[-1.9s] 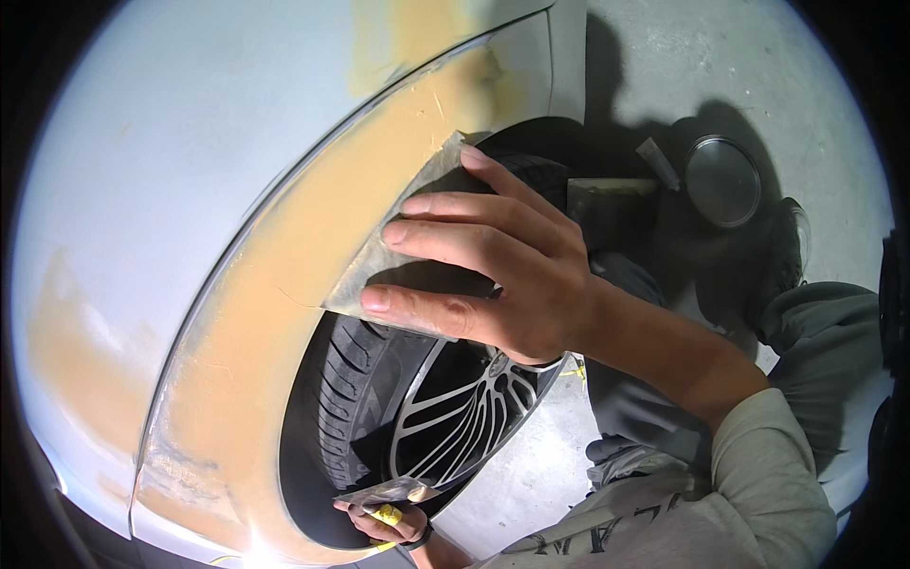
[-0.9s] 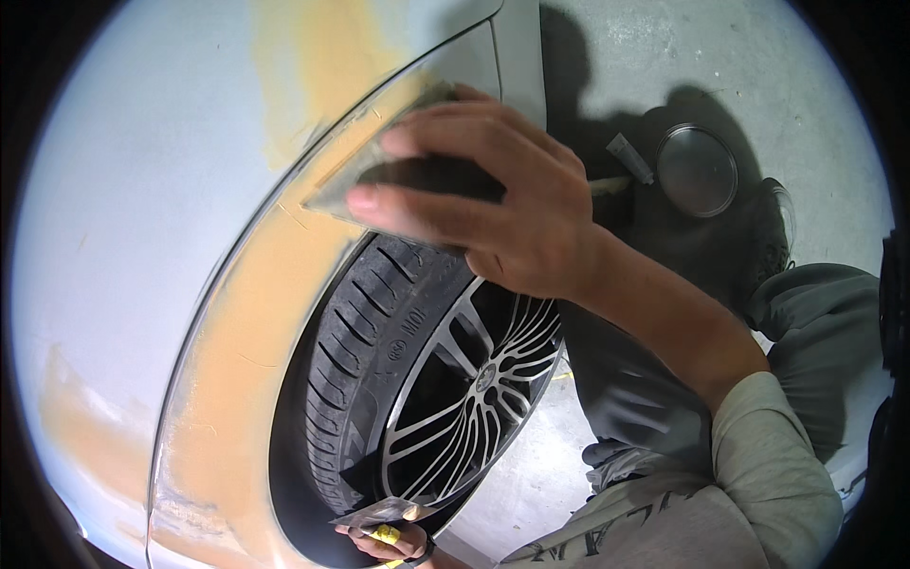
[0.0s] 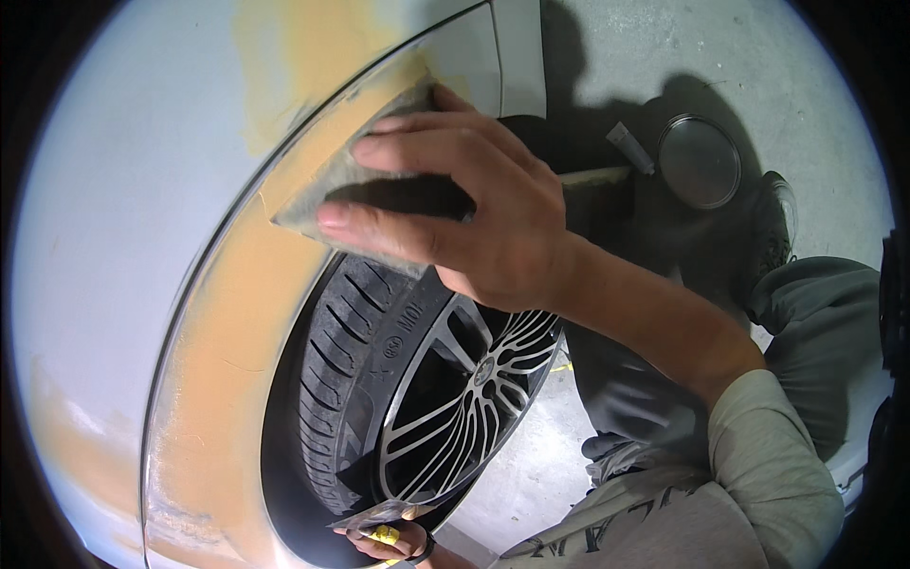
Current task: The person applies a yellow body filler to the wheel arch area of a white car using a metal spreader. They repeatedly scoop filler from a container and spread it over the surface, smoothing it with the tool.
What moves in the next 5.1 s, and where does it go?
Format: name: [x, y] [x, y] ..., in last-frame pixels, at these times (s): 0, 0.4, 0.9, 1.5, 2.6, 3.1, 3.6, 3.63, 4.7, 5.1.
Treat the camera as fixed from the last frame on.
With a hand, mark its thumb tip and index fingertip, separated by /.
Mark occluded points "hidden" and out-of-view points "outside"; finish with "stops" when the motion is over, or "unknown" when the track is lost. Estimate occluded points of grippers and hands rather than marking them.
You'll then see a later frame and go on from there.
small metal spreader: [370, 185] [414, 229] [337, 176] [433, 262] [441, 91] [441, 146] [441, 117] [431, 122] [440, 169] [383, 130]
medium metal filler palette: [380, 515] [376, 510] [380, 512] [373, 509] [517, 425] [524, 418] [534, 423] stops
left hand: [382, 510]/[347, 532] [379, 507]/[348, 522] [378, 517]/[341, 524] [390, 519]/[345, 532] [493, 414]/[510, 390] [502, 422]/[525, 399] [503, 423]/[532, 393] [504, 422]/[534, 394] [506, 420]/[529, 409] [503, 426]/[531, 393]
right hand: [365, 248]/[328, 237] [403, 279]/[377, 276] [340, 241]/[294, 230] [439, 320]/[397, 323] [489, 99]/[430, 84] [472, 159]/[426, 142] [464, 133]/[404, 127] [460, 134]/[396, 132] [455, 202]/[406, 200] [431, 151]/[340, 158]

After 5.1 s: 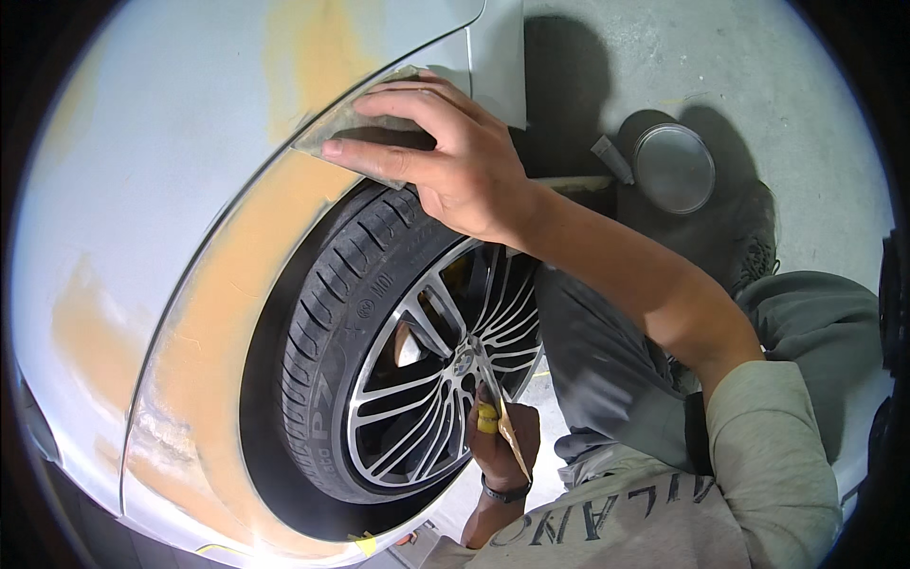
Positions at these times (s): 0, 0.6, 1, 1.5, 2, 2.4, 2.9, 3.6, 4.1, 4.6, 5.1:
small metal spreader: [367, 134] [382, 196] [390, 221] [616, 195] [525, 474] [652, 388] [250, 472] [121, 506] [126, 488] [133, 452] [401, 531]
medium metal filler palette: [499, 407] [496, 420] [491, 384] [570, 271] [578, 245] [595, 312] [527, 337] [567, 322] [553, 335] [564, 353] [501, 379]
left hand: [471, 408]/[499, 379] [469, 410]/[494, 403] [474, 404]/[492, 357] [506, 323]/[503, 261] [556, 346]/[564, 270] [539, 362]/[552, 288] [496, 374]/[481, 317] [534, 368]/[520, 311] [514, 375]/[514, 320] [511, 375]/[519, 322] [477, 411]/[472, 356]
right hand: [407, 152]/[332, 153] [389, 231]/[344, 233] [430, 230]/[350, 251] [621, 176]/[574, 72] [582, 509]/[519, 518] [688, 445]/[628, 440] outside/[205, 478] [121, 511]/[113, 502] [123, 493]/[118, 484] [141, 457]/[134, 465] [441, 567]/outside

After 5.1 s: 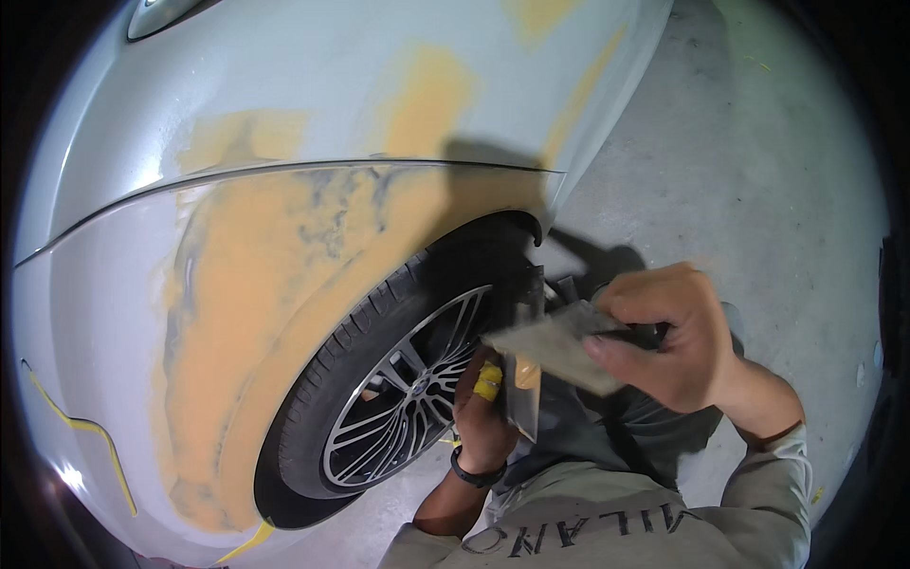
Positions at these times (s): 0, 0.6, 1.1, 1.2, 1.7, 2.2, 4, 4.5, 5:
small metal spreader: [562, 347] [624, 320] [607, 376] [623, 364] [616, 345] [580, 378] [357, 189] [384, 248] [381, 218]
medium metal filler palette: [522, 356] [541, 345] [554, 308] [562, 315] [551, 341] [503, 322] [334, 466] stops
left hand: [496, 376]/[502, 340] [495, 375]/[499, 330] [530, 346]/[533, 309] [535, 345]/[529, 312] [508, 364]/[521, 329] [477, 371]/[471, 322] [327, 478]/[313, 458] [322, 483]/[301, 459] [321, 482]/[304, 463]
right hand: [600, 347]/[601, 351] [641, 312]/[634, 310] [619, 366]/[606, 339] [641, 355]/[637, 329] [635, 392]/[616, 372] [606, 429]/[570, 412] [336, 244]/[326, 201] [362, 304]/[350, 274] [346, 263]/[341, 226]

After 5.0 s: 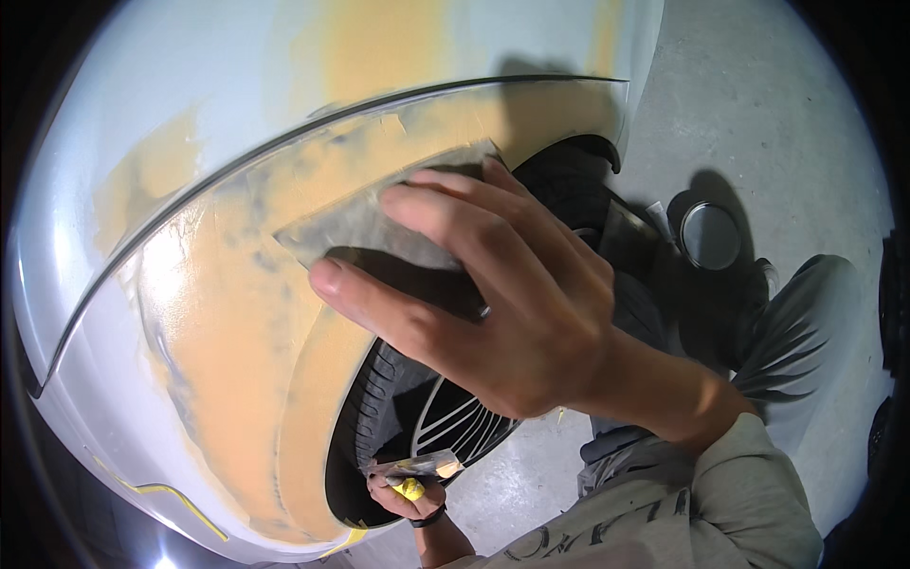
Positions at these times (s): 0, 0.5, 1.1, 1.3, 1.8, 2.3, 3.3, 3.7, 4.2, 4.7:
small metal spreader: [384, 235] [354, 184] [411, 283] [426, 301] [443, 291] [365, 176] [484, 211] [438, 158] [405, 240] [579, 453]
medium metal filler palette: [417, 465] [417, 468] [409, 476] [408, 474] [409, 475] [415, 472] [400, 475] [407, 475] [421, 468] [584, 335]
left hand: [407, 483]/[392, 460] [408, 486]/[388, 463] [401, 489]/[385, 472] [403, 484]/[383, 468] [408, 487]/[388, 473] [411, 487]/[386, 469] [390, 492]/[378, 471] [399, 494]/[383, 474] [414, 481]/[392, 463] [573, 377]/[607, 372]
right hand: [354, 309]/[326, 268] [327, 258]/[304, 217] [391, 367]/[389, 338] [418, 371]/[392, 368] [429, 362]/[398, 357] [323, 252]/[319, 211] [467, 289]/[439, 259] [416, 242]/[390, 190] [450, 296]/[381, 265] [606, 485]/[558, 519]

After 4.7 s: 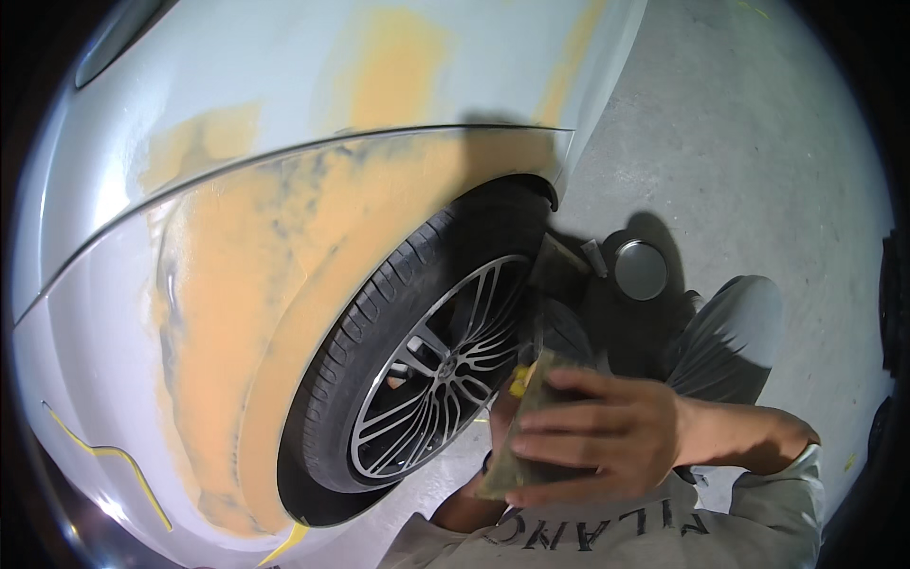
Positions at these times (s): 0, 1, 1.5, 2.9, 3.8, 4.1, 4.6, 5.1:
small metal spreader: [529, 434] [671, 274] [706, 335] outside outside outside outside outside
medium metal filler palette: [529, 341] [617, 323] [609, 249] [636, 287] stops
long wide metal blade: [559, 269] [559, 269] [559, 269] [533, 346] [562, 327] [588, 311] [586, 341] [603, 336]
left hand: [517, 381]/[550, 374] [559, 333]/[568, 302] [576, 260]/[581, 243] [526, 363]/[519, 361] [551, 366]/[535, 355] [572, 353]/[548, 340] [570, 365]/[549, 352] [578, 361]/[560, 342]
right hand: [556, 468]/[513, 496] [686, 276]/[688, 229] [718, 313]/[701, 280] outside outside outside [477, 28]/outside outside

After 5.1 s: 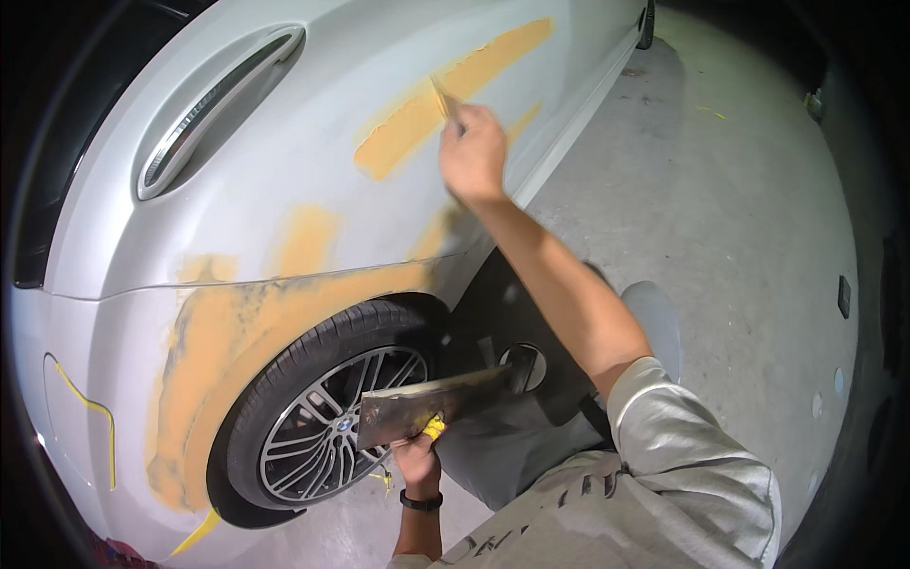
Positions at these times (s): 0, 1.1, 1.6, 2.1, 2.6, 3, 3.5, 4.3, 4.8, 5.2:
small metal spreader: [446, 105] [559, 412] [625, 264] [512, 360] [525, 369] stops
long wide metal blade: [434, 404] [565, 302] [551, 306] [492, 272] [446, 241] [510, 56] [488, 64] [528, 31] [535, 34] [525, 38]
left hand: [436, 426]/[423, 409] [537, 307]/[542, 267] [535, 304]/[533, 274] [458, 290]/[448, 243] [531, 234]/[546, 220] [504, 17]/[510, 15] [479, 18]/[496, 24] [528, 9]/[534, 8] [544, 5]/[543, 12] [533, 9]/[534, 15]
right hand: [441, 131]/[440, 107] [564, 440]/[540, 452] [625, 285]/[614, 261] [522, 354]/[523, 337] [569, 241]/[552, 217] [540, 109]/[534, 67] [509, 109]/[508, 75] [550, 78]/[544, 46] [549, 81]/[543, 46] [541, 90]/[534, 54]

